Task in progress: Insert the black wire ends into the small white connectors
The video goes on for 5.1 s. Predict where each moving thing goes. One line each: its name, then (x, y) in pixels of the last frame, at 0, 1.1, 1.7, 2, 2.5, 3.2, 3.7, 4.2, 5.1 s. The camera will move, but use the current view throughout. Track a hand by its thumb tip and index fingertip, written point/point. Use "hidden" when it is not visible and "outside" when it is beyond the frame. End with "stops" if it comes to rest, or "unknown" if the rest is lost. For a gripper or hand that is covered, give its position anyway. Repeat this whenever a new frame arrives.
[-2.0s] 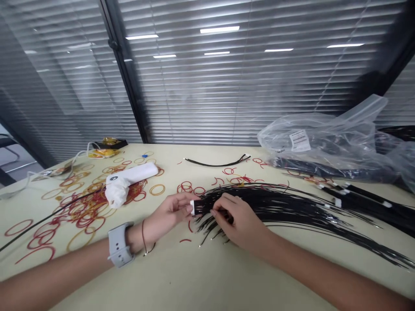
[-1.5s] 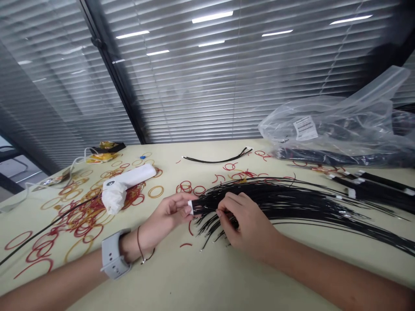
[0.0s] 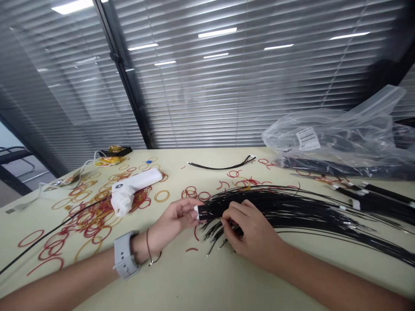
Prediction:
white connector with black wires attached: (198, 213) (199, 215) (201, 223) (201, 221) (201, 211) (197, 205) (200, 216) (202, 219) (204, 225)
left hand: (203, 212)/(204, 208) (203, 213)/(205, 209) (205, 222)/(208, 217) (204, 220)/(207, 212) (202, 222)/(207, 201) (198, 207)/(199, 209) (205, 217)/(203, 223) (204, 220)/(203, 225) (206, 228)/(207, 230)
right hand: (228, 220)/(226, 226) (227, 218)/(224, 224) (219, 225)/(219, 232) (220, 223)/(217, 228) (217, 238)/(213, 243) (223, 231)/(222, 239) (224, 217)/(221, 220) (223, 217)/(221, 222) (221, 221)/(219, 228)

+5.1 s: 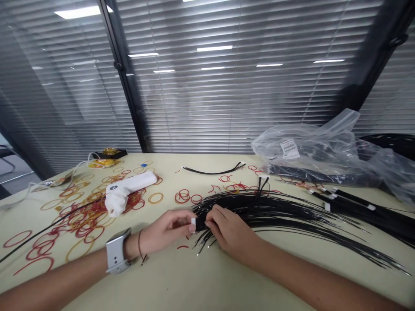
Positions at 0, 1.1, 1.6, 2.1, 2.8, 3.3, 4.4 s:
left hand: (197, 226)/(197, 228) (196, 218)/(195, 222) (198, 226)/(196, 230) (199, 230)/(198, 233) (197, 220)/(198, 223) stops
right hand: (210, 221)/(209, 227) (217, 222)/(203, 215) (214, 220)/(203, 210) (212, 227)/(202, 217) (216, 217)/(209, 209) (203, 231)/(194, 229) (214, 219)/(212, 224)

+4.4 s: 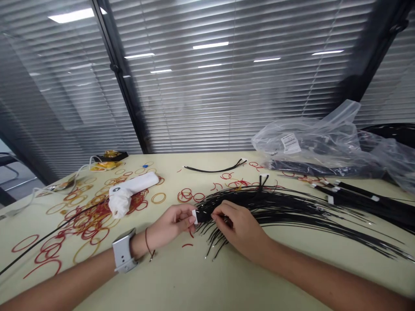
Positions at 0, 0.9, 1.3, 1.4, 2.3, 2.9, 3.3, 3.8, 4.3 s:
right hand: (218, 216)/(215, 221) (218, 221)/(215, 226) (213, 222)/(212, 227) (213, 224)/(212, 228) (214, 211)/(207, 214) (253, 201)/(247, 207) (247, 205)/(239, 206) (246, 202)/(246, 207) (239, 192)/(241, 195)

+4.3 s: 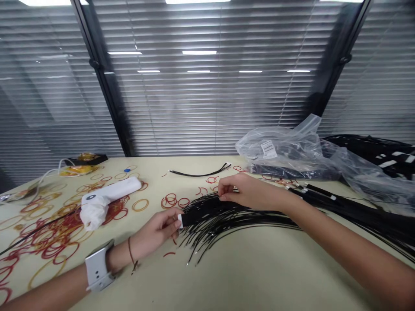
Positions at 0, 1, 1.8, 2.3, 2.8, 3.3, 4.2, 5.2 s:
right hand: (222, 198)/(223, 201) (229, 209)/(224, 215) (226, 208)/(222, 211) (222, 207)/(221, 212) (222, 202)/(219, 203) (223, 200)/(219, 203) (224, 222)/(216, 221) (196, 212)/(193, 215)

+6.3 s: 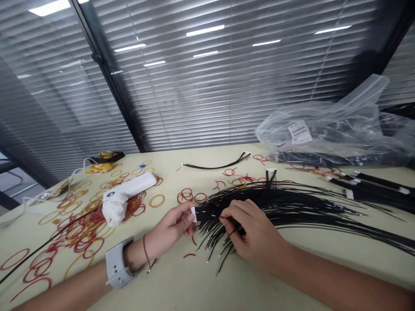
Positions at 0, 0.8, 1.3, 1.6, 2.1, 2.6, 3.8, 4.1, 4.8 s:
white connector with black wires attached: (195, 214) (195, 215) (196, 217) (201, 227) (200, 223) (202, 228) (202, 227) (202, 233) (202, 228)
left hand: (199, 214)/(199, 219) (199, 215)/(197, 221) (201, 217)/(202, 220) (203, 227)/(206, 224) (203, 224)/(206, 224) (205, 230)/(206, 230) (205, 228)/(207, 229) (207, 232)/(204, 233) (205, 229)/(206, 230)
right hand: (230, 220)/(223, 223) (231, 218)/(226, 223) (228, 219)/(222, 224) (221, 224)/(218, 231) (220, 222)/(211, 217) (220, 227)/(216, 230) (220, 225)/(216, 226) (221, 230)/(213, 233) (225, 230)/(215, 229)

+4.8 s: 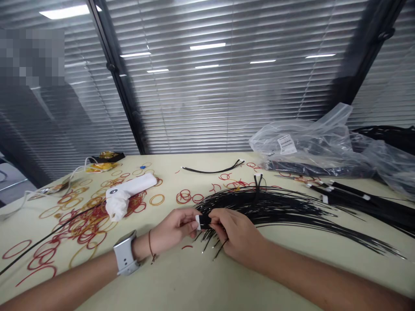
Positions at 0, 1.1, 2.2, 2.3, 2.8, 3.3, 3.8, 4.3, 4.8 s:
white connector with black wires attached: (200, 222) (201, 221) (196, 213) (195, 212) (193, 210) (193, 210) (196, 214) (200, 225) (200, 218)
left hand: (202, 223)/(204, 225) (203, 222)/(202, 225) (200, 213)/(200, 215) (199, 211)/(200, 214) (197, 209)/(197, 213) (197, 209)/(198, 212) (200, 214)/(200, 217) (202, 225)/(205, 224) (201, 219)/(203, 221)
right hand: (220, 224)/(212, 223) (215, 225)/(209, 220) (220, 219)/(212, 220) (221, 219)/(216, 222) (224, 222)/(220, 226) (224, 219)/(222, 226) (228, 217)/(224, 224) (217, 225)/(216, 231) (216, 223)/(213, 226)

